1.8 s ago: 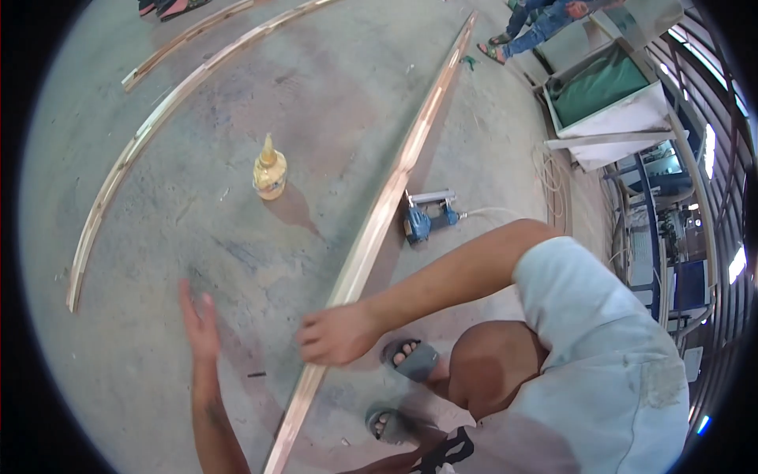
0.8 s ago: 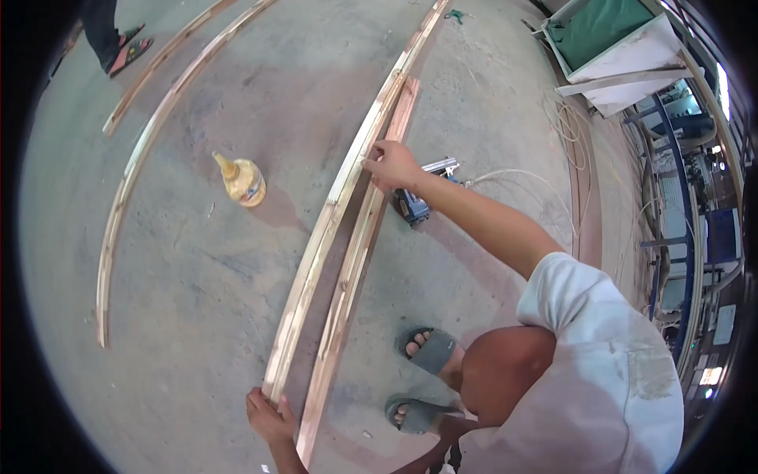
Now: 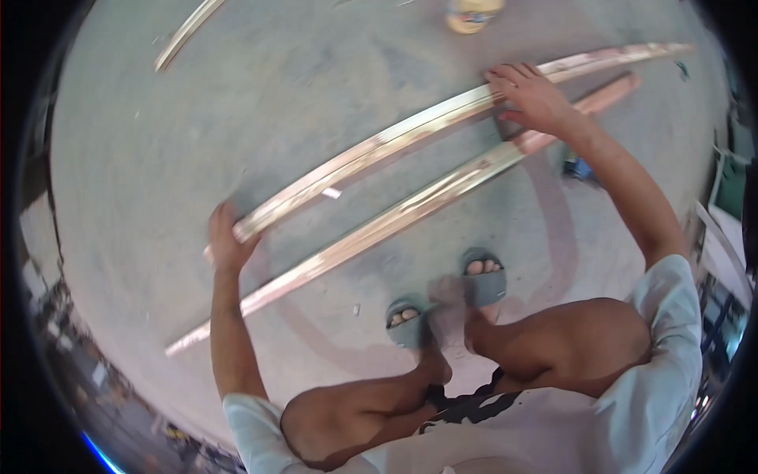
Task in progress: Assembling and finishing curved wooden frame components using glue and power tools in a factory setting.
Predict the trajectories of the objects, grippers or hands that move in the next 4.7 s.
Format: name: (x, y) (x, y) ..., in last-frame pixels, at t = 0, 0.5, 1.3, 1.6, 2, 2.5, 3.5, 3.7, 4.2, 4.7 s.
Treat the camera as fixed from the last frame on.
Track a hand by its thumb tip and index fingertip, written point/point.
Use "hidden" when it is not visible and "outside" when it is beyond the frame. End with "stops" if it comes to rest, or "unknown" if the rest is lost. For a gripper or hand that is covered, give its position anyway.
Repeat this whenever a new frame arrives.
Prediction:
pale curved wooden strip: (432, 120) (425, 138) (419, 163) (445, 145) (439, 155) (401, 177) (407, 164) (425, 156) (374, 195) (409, 171)
blue pneumatic nail gun: (580, 167) (580, 167) (585, 160) (415, 212) (385, 199) (382, 201) (366, 208) (366, 205) (553, 144) (440, 189)
left hand: (257, 234)/(232, 204) (288, 239)/(270, 214) (321, 236)/(308, 219) (350, 217)/(332, 209) (351, 213)/(333, 204) (317, 247)/(295, 219) (326, 228)/(314, 207) (327, 229)/(315, 208) (277, 276)/(249, 247) (406, 200)/(392, 175)
right hand: (510, 108)/(493, 75) (564, 105)/(564, 80) (582, 169)/(586, 166) (442, 210)/(425, 193) (402, 204)/(394, 188) (396, 205)/(383, 189) (383, 209)/(371, 195) (387, 205)/(372, 189) (560, 161)/(554, 149) (467, 196)/(454, 176)

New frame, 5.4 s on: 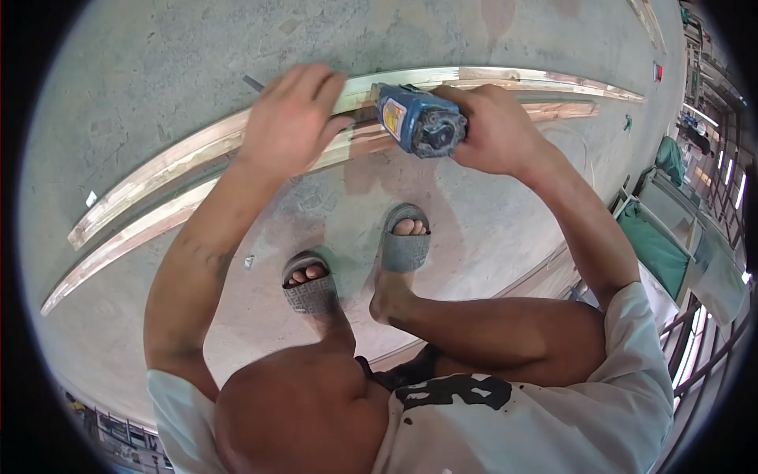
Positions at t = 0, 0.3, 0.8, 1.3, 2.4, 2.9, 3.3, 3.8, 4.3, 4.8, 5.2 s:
pale curved wooden strip: (361, 90) (361, 94) (363, 92) (367, 97) (386, 91) (386, 91) (386, 91) (365, 85) (336, 92) (305, 102) (297, 104)
blue pneumatic nail gun: (420, 120) (418, 119) (417, 110) (511, 117) (490, 161) (466, 156) (536, 116) (510, 130) (438, 118) (409, 101) (403, 97)
left hand: (336, 122)/(335, 85) (349, 112)/(351, 86) (349, 101)/(353, 82) (311, 127)/(308, 98) (439, 191)/(446, 170) (240, 45)/(252, 62) (336, 89)/(322, 83) (211, 161)/(208, 97) (320, 113)/(315, 89) (324, 107)/(321, 87) (329, 108)/(319, 89)
right hand: (449, 136)/(434, 106) (447, 134)/(429, 103) (443, 125)/(430, 104) (502, 138)/(488, 109) (516, 189)/(450, 192) (489, 178)/(463, 193) (535, 136)/(538, 123) (519, 151)/(515, 124) (469, 135)/(452, 102) (440, 111)/(414, 81) (444, 101)/(414, 82)

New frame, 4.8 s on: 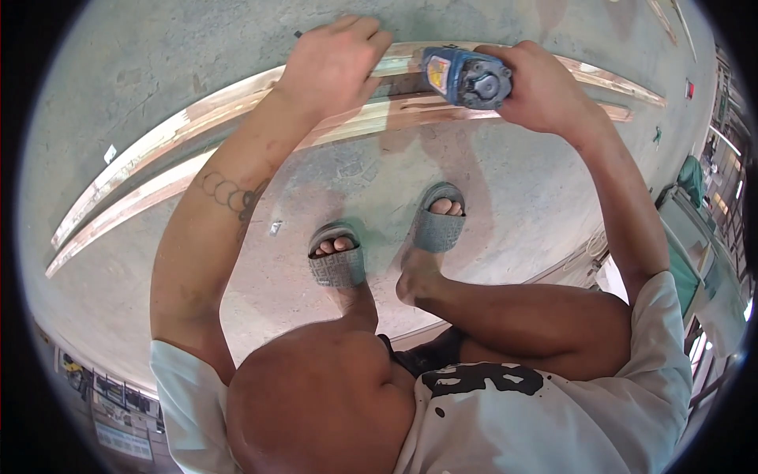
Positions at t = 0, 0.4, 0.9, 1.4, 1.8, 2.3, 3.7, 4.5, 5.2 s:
pale curved wooden strip: (355, 65) (346, 67) (332, 77) (349, 84) (369, 73) (360, 79) (341, 69) (326, 69) (232, 102)
blue pneumatic nail gun: (465, 77) (460, 72) (471, 89) (578, 140) (524, 115) (526, 107) (568, 141) (534, 121) (523, 114)
left hand: (375, 72)/(374, 51) (380, 74)/(372, 53) (356, 86)/(355, 61) (285, 118)/(272, 47) (427, 93)/(433, 58) (416, 89)/(419, 66) (267, 82)/(268, 26) (297, 87)/(302, 60) (306, 95)/(309, 71)
right hand: (495, 91)/(472, 58) (501, 82)/(472, 58) (501, 106)/(488, 81) (572, 159)/(574, 149) (538, 137)/(536, 113) (550, 122)/(538, 96) (568, 163)/(569, 150) (530, 141)/(536, 120) (521, 140)/(524, 119)

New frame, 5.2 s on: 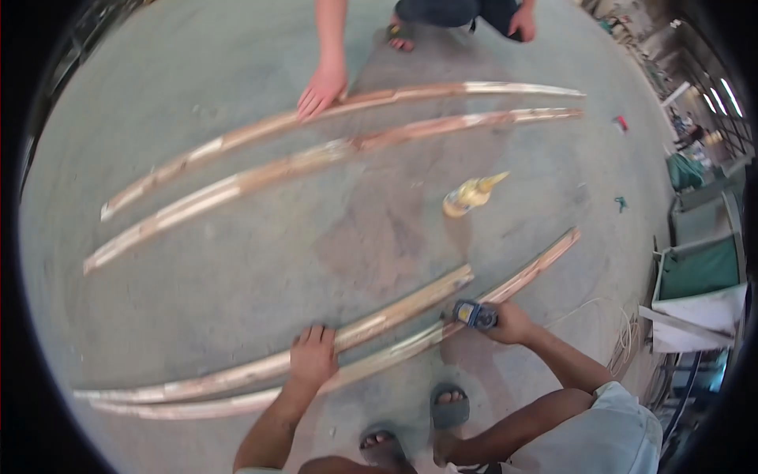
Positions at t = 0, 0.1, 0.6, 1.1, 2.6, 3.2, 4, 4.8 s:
pale curved wooden strip: (290, 360) (285, 364) (317, 347) (322, 356) (339, 341) (339, 348) (335, 349) (328, 356)
blue pneumatic nail gun: (475, 315) (475, 318) (477, 318) (479, 322) (495, 290) (494, 291) (495, 292) (513, 308)
left hand: (334, 354)/(331, 340) (337, 353)/(332, 339) (387, 331)/(382, 309) (385, 341)/(382, 327) (382, 341)/(376, 330) (382, 344)/(380, 331) (378, 342)/(379, 330) (327, 366)/(314, 354)
right hand: (481, 333)/(478, 318) (482, 332)/(480, 317) (488, 331)/(485, 320) (493, 330)/(486, 316) (507, 289)/(496, 280) (506, 290)/(495, 282) (505, 295)/(498, 281) (519, 318)/(511, 301)

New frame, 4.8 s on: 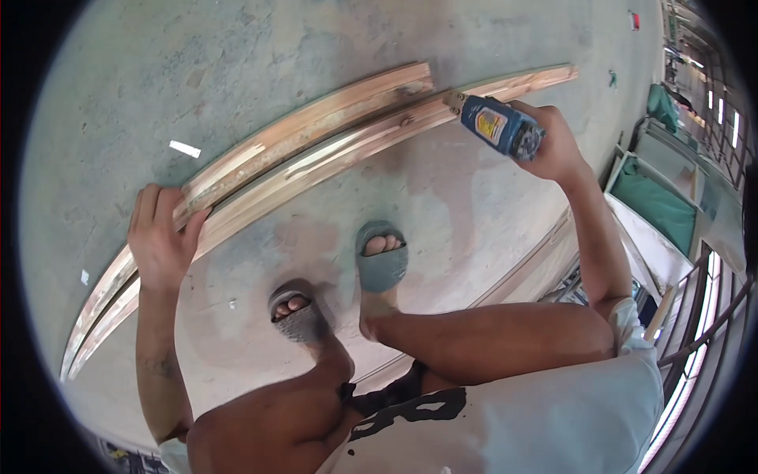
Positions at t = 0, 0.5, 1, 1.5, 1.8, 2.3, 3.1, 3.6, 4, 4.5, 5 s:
pale curved wooden strip: (207, 186) (182, 197) (171, 212) (173, 210) (174, 206) (166, 215) (187, 203) (145, 244) (145, 244) (129, 265) (116, 255)
blue pneumatic nail gun: (500, 127) (343, 161) (339, 152) (323, 153) (319, 158) (321, 144) (413, 145) (487, 186) (446, 220) stops
left hand: (199, 210)/(177, 195) (206, 206)/(182, 193) (204, 207)/(179, 198) (206, 206)/(179, 200) (205, 202)/(180, 193) (206, 200)/(178, 192) (235, 187)/(209, 163) (147, 150)/(126, 119) (120, 352)/(128, 363) (190, 335)/(153, 318) (119, 283)/(78, 252)
right hand: (505, 144)/(499, 115) (384, 160)/(349, 125) (383, 151)/(341, 122) (368, 150)/(332, 127) (358, 152)/(331, 135) (356, 149)/(316, 116) (432, 151)/(411, 105) (478, 206)/(492, 186) (457, 195)/(459, 173) (276, 170)/(236, 148) (327, 111)/(309, 92)

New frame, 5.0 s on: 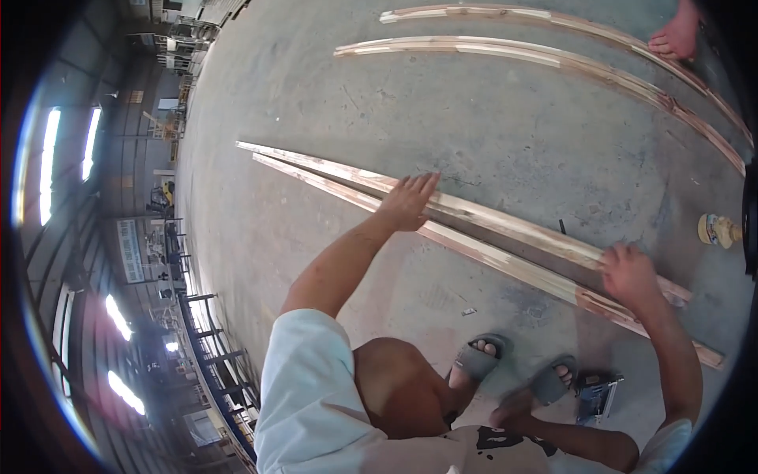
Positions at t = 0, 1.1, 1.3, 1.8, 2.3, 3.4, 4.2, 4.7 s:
pale curved wooden strip: (456, 207) (471, 266) (481, 272) (506, 267) (576, 302) stops
reddish knotted curved wooden strip: (580, 64) (580, 64) (580, 64) (580, 64) (580, 64) (678, 87) (650, 264) (619, 250)
left hand: (427, 214)/(433, 170) (460, 269)/(470, 254) (480, 276)/(490, 263) (493, 277)/(503, 263) (510, 178)/(508, 154) (500, 163)/(491, 128) (322, 160)/(365, 140) (457, 163)/(452, 113)
right hand: (611, 277)/(612, 261) (654, 349)/(660, 322) (664, 366)/(670, 341) (667, 357)/(673, 335) (635, 245)/(638, 215) (722, 135)/(716, 95) (648, 289)/(654, 261) (594, 392)/(611, 381)

